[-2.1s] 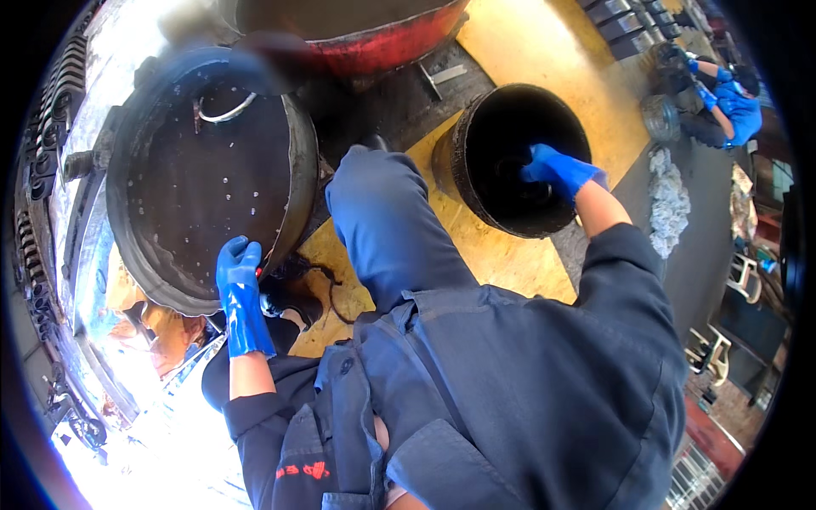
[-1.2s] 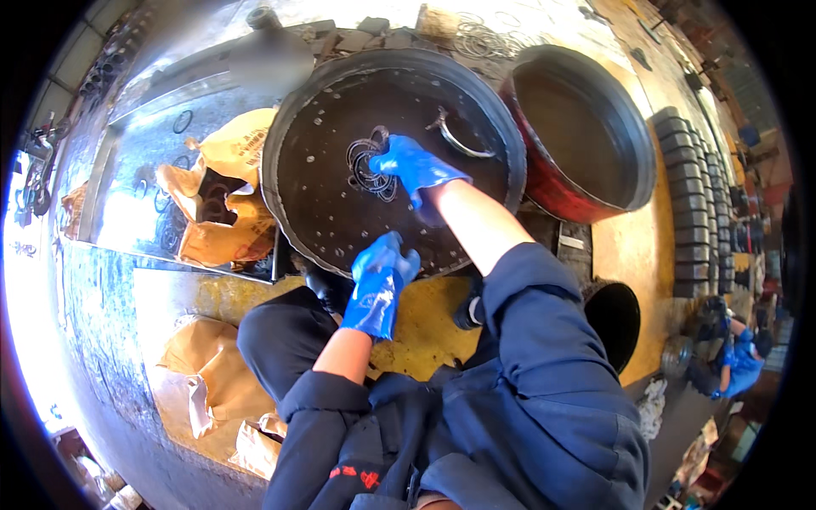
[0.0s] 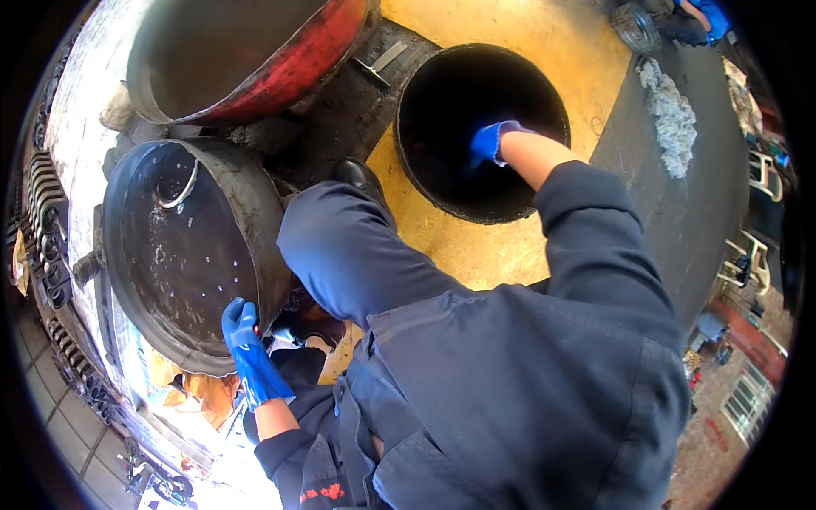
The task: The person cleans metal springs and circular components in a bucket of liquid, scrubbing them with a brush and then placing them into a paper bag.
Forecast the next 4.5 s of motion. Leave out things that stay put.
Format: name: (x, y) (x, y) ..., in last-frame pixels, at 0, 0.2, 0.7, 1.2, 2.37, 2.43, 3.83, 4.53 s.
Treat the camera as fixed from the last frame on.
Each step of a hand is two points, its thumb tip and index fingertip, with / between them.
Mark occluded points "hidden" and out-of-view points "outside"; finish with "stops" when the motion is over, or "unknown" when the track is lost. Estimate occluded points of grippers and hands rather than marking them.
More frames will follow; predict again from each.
right hand: (473, 175)/(477, 162) (451, 168)/(452, 152) (424, 146)/(419, 139) (450, 171)/(449, 173) (458, 153)/(444, 142) (468, 148)/(453, 133) (157, 267)/(146, 242) (485, 143)/(485, 136)

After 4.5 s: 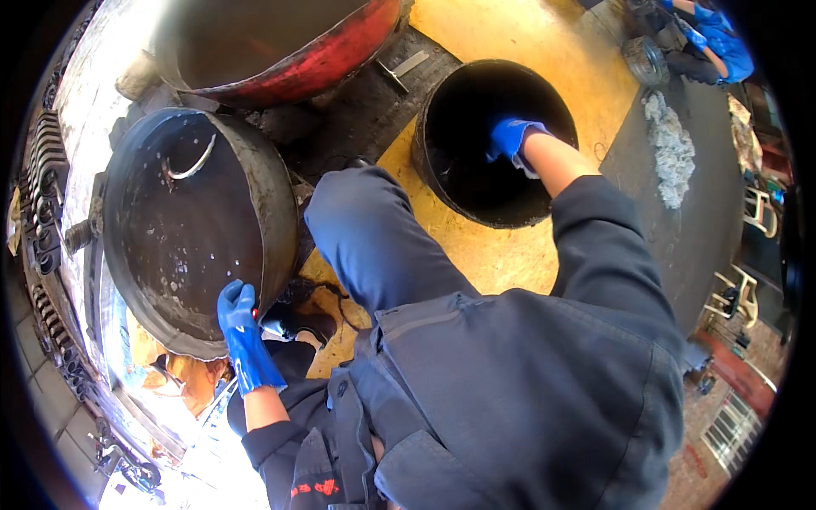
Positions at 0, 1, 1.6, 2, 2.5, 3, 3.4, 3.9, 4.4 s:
bunch of rusty metal rings: hidden hidden hidden (463, 155) (502, 108) (143, 252) (153, 254) (147, 235) hidden
left hand: (249, 285)/(239, 280) (247, 303)/(235, 295) (250, 304)/(237, 296) (250, 292)/(239, 286) (250, 278)/(243, 276) (255, 273)/(250, 271) (255, 275)/(249, 271) (255, 275)/(250, 272) (252, 282)/(244, 281)
right hand: (500, 157)/(500, 150) (435, 163)/(437, 147) (434, 156)/(437, 139) (460, 141)/(461, 126) (509, 100)/(509, 92) (142, 247)/(143, 233) (152, 251)/(152, 243) (128, 226)/(131, 221) (108, 215)/(117, 213)

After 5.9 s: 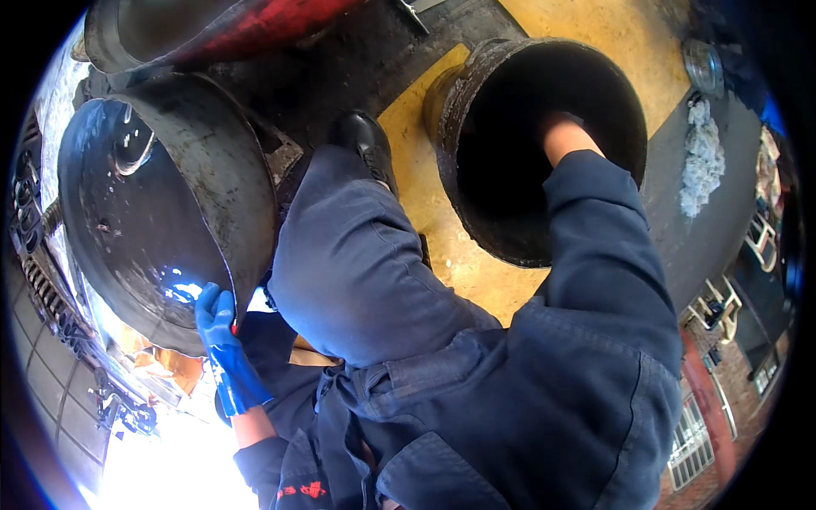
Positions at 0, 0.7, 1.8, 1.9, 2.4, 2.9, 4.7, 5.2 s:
bunch of thin metal rings: hidden hidden hidden hidden hidden hidden (68, 99) (148, 284)
left hand: (226, 297)/(212, 286) (227, 295)/(215, 284) (228, 297)/(214, 287) (228, 297)/(213, 286) (228, 297)/(214, 286) (230, 296)/(216, 284) (224, 285)/(220, 274) (229, 280)/(226, 272)
right hand: (541, 138)/(547, 124) (539, 111)/(550, 101) (544, 122)/(553, 110) (539, 126)/(548, 114) (509, 155)/(515, 141) (513, 150)/(521, 136) (258, 165)/(263, 69) (156, 291)/(146, 276)

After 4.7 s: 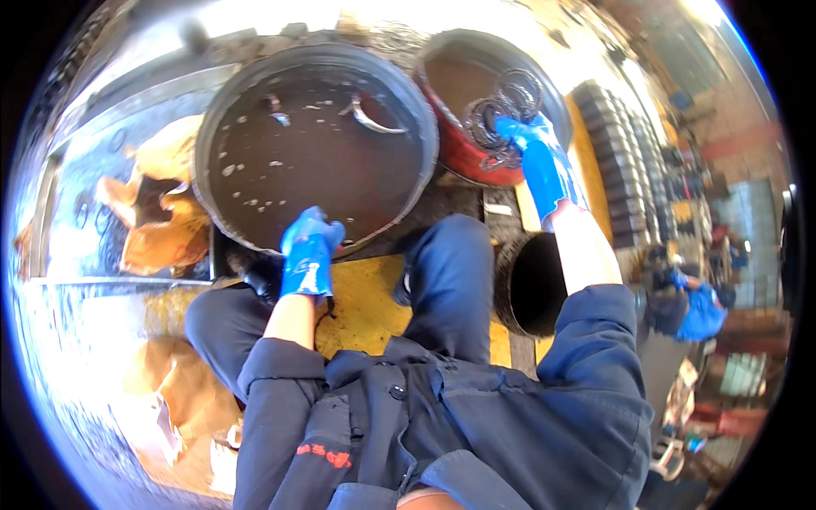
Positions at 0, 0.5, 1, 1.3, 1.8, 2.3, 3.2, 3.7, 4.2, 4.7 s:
bunch of thin metal rings: (502, 117) (283, 162) hidden hidden hidden hidden hidden hidden hidden hidden
left hand: (335, 228)/(324, 223) (338, 230)/(324, 228) (335, 231)/(320, 228) (331, 227)/(315, 222) (312, 227)/(301, 218) (288, 239)/(277, 227) stops
right hand: (534, 191)/(529, 181) (288, 171)/(282, 158) (254, 139)/(258, 115) (359, 101)/(359, 97) (541, 281)/(542, 274) (498, 302)/(496, 299) (478, 300)/(479, 299) (477, 303)/(478, 301) (495, 283)/(497, 288) (505, 268)/(508, 264)

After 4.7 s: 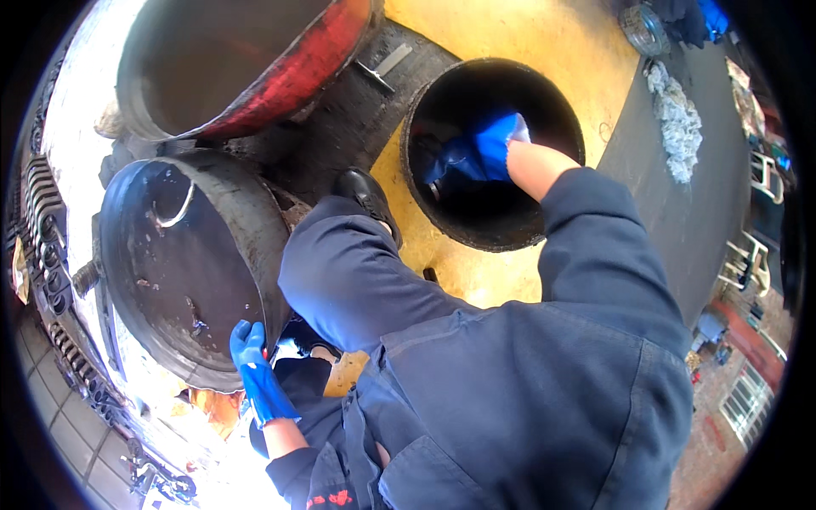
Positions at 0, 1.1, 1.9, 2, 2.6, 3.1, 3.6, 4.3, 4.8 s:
small bunch of metal rings: (440, 181) (196, 296) hidden hidden hidden hidden hidden hidden hidden
dark metal ring pieces: hidden hidden hidden hidden hidden hidden (502, 90) (213, 242) hidden
left hand: (257, 325)/(246, 322) (255, 320)/(252, 316) (258, 310)/(255, 309) (256, 308)/(253, 306) (259, 330)/(245, 325) (258, 323)/(247, 318) (258, 301)/(254, 298) (259, 312)/(257, 310) (255, 305)/(246, 301)
right hand: (452, 144)/(455, 126) (191, 294)/(194, 294) (321, 128)/(336, 124) (415, 115)/(427, 112) (499, 126)/(509, 126) (508, 134)/(515, 135) (505, 87)/(519, 81) (204, 224)/(205, 211) (503, 150)/(507, 145)

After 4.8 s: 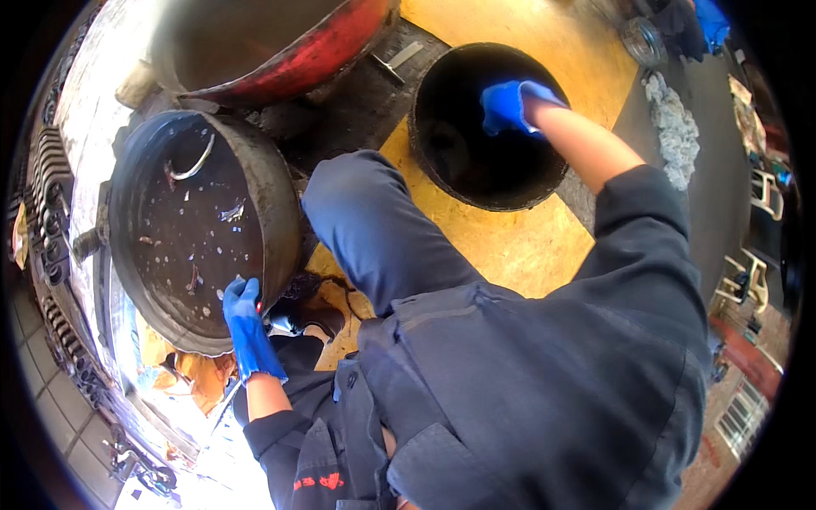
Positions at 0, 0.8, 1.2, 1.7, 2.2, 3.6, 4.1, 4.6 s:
dark metal rings: hidden hidden (489, 127) hidden hidden (453, 176) (341, 191) (215, 220)
left hand: (251, 280)/(243, 278) (255, 304)/(242, 299) (253, 296)/(243, 293) (251, 299)/(240, 296) (246, 310)/(239, 307) (252, 284)/(243, 282) (254, 275)/(251, 276) (258, 277)/(255, 280)
right hand: (493, 130)/(497, 127) (501, 144)/(503, 141) (484, 112)/(479, 113) (485, 129)/(488, 127) (477, 146)/(481, 144) (469, 170)/(472, 169) (507, 101)/(513, 94) (213, 216)/(219, 200)

